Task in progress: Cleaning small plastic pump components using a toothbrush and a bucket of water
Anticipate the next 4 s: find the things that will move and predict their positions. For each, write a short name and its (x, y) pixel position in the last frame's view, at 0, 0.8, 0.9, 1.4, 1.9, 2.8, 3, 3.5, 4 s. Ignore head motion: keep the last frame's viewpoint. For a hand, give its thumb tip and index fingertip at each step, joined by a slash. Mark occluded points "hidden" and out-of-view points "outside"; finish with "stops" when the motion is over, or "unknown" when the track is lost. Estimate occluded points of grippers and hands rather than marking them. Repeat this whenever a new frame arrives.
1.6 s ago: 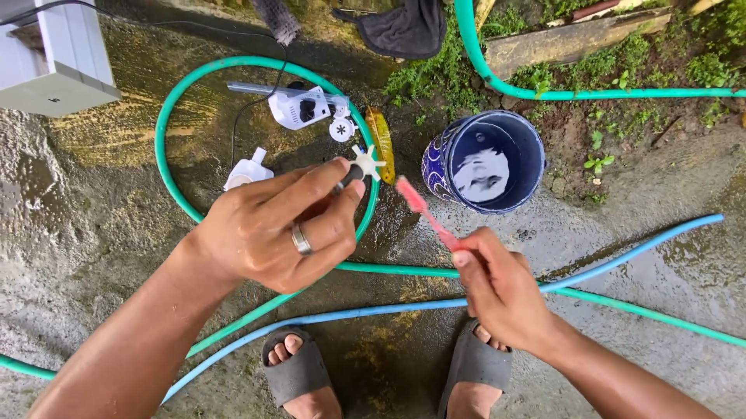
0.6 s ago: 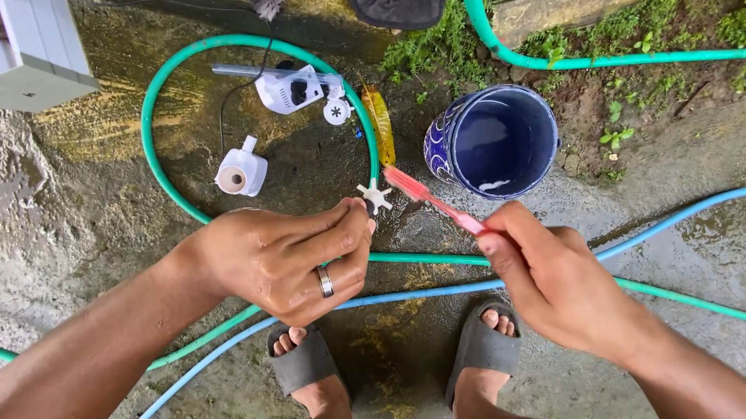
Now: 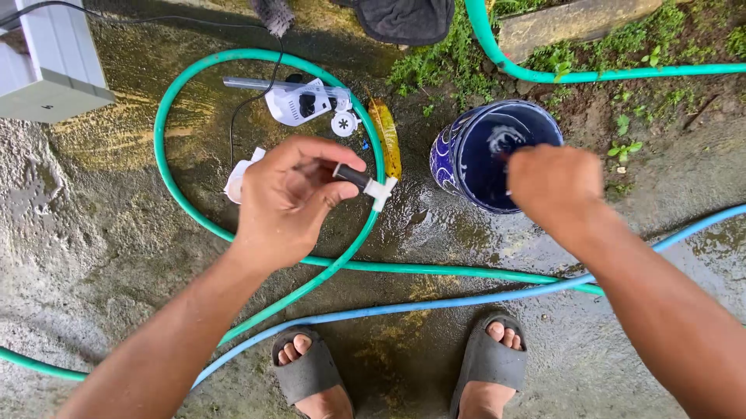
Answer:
red toothbrush: (574, 161) (744, 72) outside (733, 108) (708, 111) (487, 186) (551, 183) (540, 150) (498, 172)
black rotor with white impeller: (364, 183) hidden hidden hidden hidden (422, 199) (400, 191) (341, 165) (330, 165)
left hand: (357, 184)/(351, 161) (539, 160)/(495, 171) (523, 170)/(526, 180) (498, 169)/(489, 169) (505, 172)/(504, 166) (428, 202)/(442, 180) (404, 202)/(419, 172) (330, 162)/(349, 161) (333, 175)/(320, 170)
right hand: (535, 170)/(530, 179) outside/(720, 138) outside/(743, 150) outside/(715, 159) (730, 155)/(698, 157) (502, 189)/(507, 197) (596, 207)/(586, 192) (567, 169)/(569, 157) (515, 177)/(530, 176)

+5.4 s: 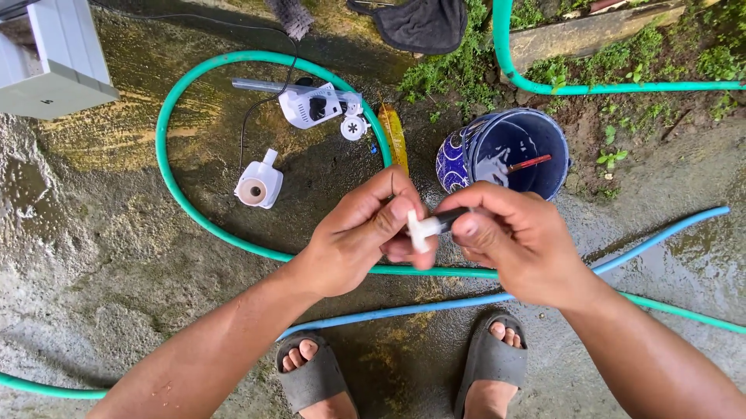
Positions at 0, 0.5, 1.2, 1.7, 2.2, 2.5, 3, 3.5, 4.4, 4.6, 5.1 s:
black rotor with white impeller: (435, 225) (446, 208) (451, 206) hidden hidden hidden (439, 184) (316, 96) (294, 101) stops
left hand: (407, 208)/(414, 225) (433, 212)/(423, 218) (429, 216)/(435, 199) (335, 166)/(343, 144) (246, 245)/(260, 237) (247, 238)/(262, 229) (223, 227)/(233, 221) (231, 208)/(236, 200) (216, 213)/(227, 202) (211, 218)/(224, 205) (219, 215)/(229, 205)
right hand: (460, 223)/(441, 219) (471, 202)/(486, 232) (457, 216)/(457, 192) (496, 172)/(495, 168) (489, 170)/(499, 168) (506, 186)/(507, 178) (451, 203)/(446, 185) (324, 95)/(324, 88) outside/(394, 1) (395, 6)/(392, 8) (418, 56)/(414, 46)

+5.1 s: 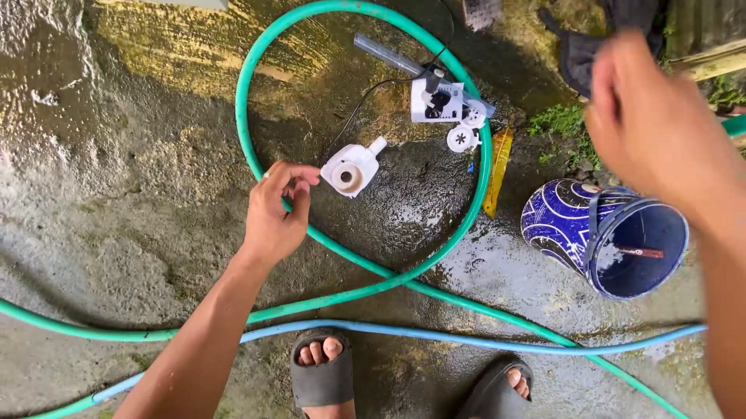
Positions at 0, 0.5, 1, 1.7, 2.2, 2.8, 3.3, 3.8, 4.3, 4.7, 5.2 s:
red toothbrush: (638, 251) (638, 251) (638, 251) (638, 251) (636, 278) (635, 318) outside outside outside (446, 390) (503, 350)
white pump body with black cord: (351, 169) (352, 170) (371, 206) (359, 202) (418, 297) outside outside outside (441, 413) outside (474, 371)
thin metal shaft: hidden hidden (635, 245) (534, 24) (534, 24) (534, 24) (534, 24) (534, 24) (534, 24) (534, 24) hidden
left hand: (301, 186)/(318, 181) (356, 188)/(335, 152) (383, 235)/(355, 178) (379, 228)/(355, 171) (402, 285)/(390, 252) outside (483, 387)/(435, 379) (479, 376)/(444, 402) (429, 339)/(447, 397) outside/(393, 393) (471, 362)/(468, 304)
right hand: (602, 99)/(606, 87) (573, 231)/(567, 209) (668, 226)/(658, 236) (600, 36)/(597, 37) (610, 261)/(604, 255) (680, 355)/(672, 321) outside outside outside outside/(501, 406) (591, 374)/(532, 335)

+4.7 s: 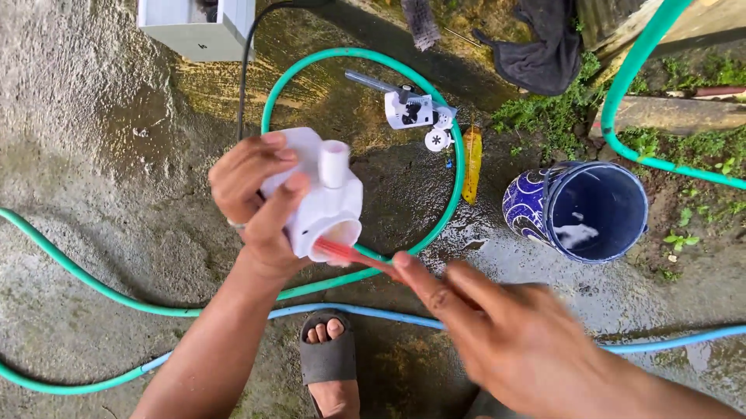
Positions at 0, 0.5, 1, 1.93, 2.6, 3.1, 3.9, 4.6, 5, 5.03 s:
red toothbrush: (373, 263) (411, 234) (390, 233) (362, 240) (387, 236) (399, 250) (407, 232) (464, 238) (497, 241) (485, 242)
white pump body with black cord: (317, 198) (367, 220) (351, 247) (333, 193) (346, 210) (373, 252) (381, 176) (460, 210) (450, 199) (451, 199)
left hand: (343, 259)/(293, 189) (391, 244)/(375, 187) (351, 290)/(386, 225) (360, 200)/(317, 161) (374, 220)/(336, 176) (391, 247)/(384, 216) (386, 159)/(375, 158) (466, 206)/(461, 184) (470, 212)/(449, 173) (468, 210)/(449, 175)
right hand: (466, 327)/(404, 261) (482, 247)/(442, 228) (439, 202)/(455, 212) (427, 295)/(414, 246) (450, 252)/(438, 221) (440, 219)/(453, 215) (466, 268)/(452, 230) (585, 242)/(577, 244) (583, 275)/(577, 271) (570, 272)/(562, 259)

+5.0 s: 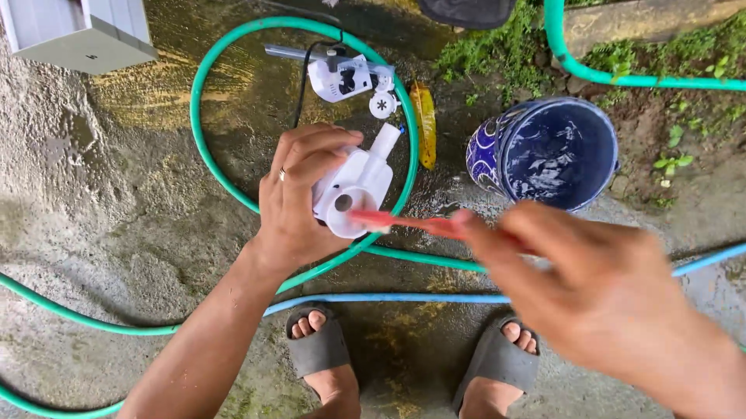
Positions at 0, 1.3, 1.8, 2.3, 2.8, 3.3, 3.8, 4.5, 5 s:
red toothbrush: (414, 222) (349, 202) (327, 196) (328, 246) (301, 213) (289, 205) (278, 208) (267, 236) (287, 223)
white pump body with black cord: (354, 189) (288, 158) (268, 163) (272, 185) (270, 184) (272, 178) (261, 181) (257, 183) (306, 204)
left hand: (380, 195)/(341, 162) (298, 140)/(262, 130) (288, 147)/(242, 135) (289, 176)/(249, 155) (285, 183)/(255, 155) (284, 177)/(258, 149) (283, 191)/(244, 157) (316, 200)/(232, 157) (313, 198)/(308, 173)
right hand: (500, 245)/(490, 232) (389, 246)/(360, 206) unknown

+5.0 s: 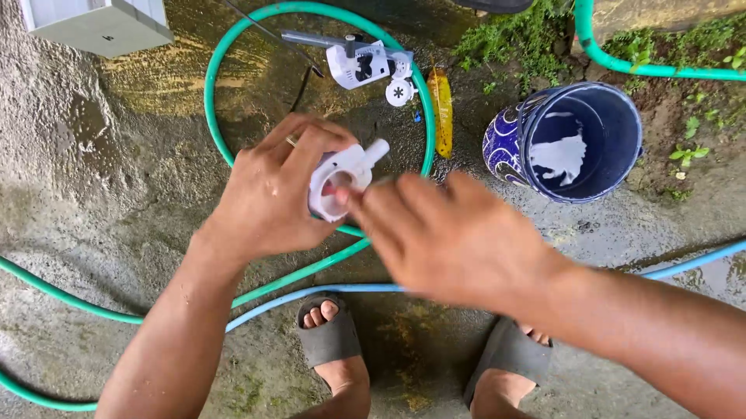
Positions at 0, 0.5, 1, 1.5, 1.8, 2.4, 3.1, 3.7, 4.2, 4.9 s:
red toothbrush: (336, 190) (519, 233) (500, 241) (500, 241) (500, 241) (500, 241) (500, 241) (500, 241) (466, 225) (525, 172)
white pump body with black cord: (340, 179) (345, 169) (373, 171) (391, 183) (379, 185) (376, 181) (331, 135) (311, 179) (292, 187) (293, 197)
blue patterned bucket: (565, 142) (565, 142) (560, 143) (489, 189) (456, 184) (455, 178) (486, 167) (533, 150) stops
left hand: (348, 173)/(343, 147) (344, 197)/(341, 140) (397, 188)/(368, 137) (403, 192)/(402, 159) (394, 187)/(391, 152) (385, 198)/(375, 148) (339, 169)/(364, 135) (342, 178)/(306, 137) (330, 179)/(271, 142) (330, 193)/(276, 154)
right hand: (381, 210)/(347, 183) (546, 241)/(536, 248) (620, 158)/(616, 144) (540, 167)/(501, 115) (506, 165)/(467, 116) (490, 161)/(450, 99) (553, 155)/(528, 98) (631, 190)/(622, 199) (489, 235)/(493, 227) (554, 186)/(579, 197)

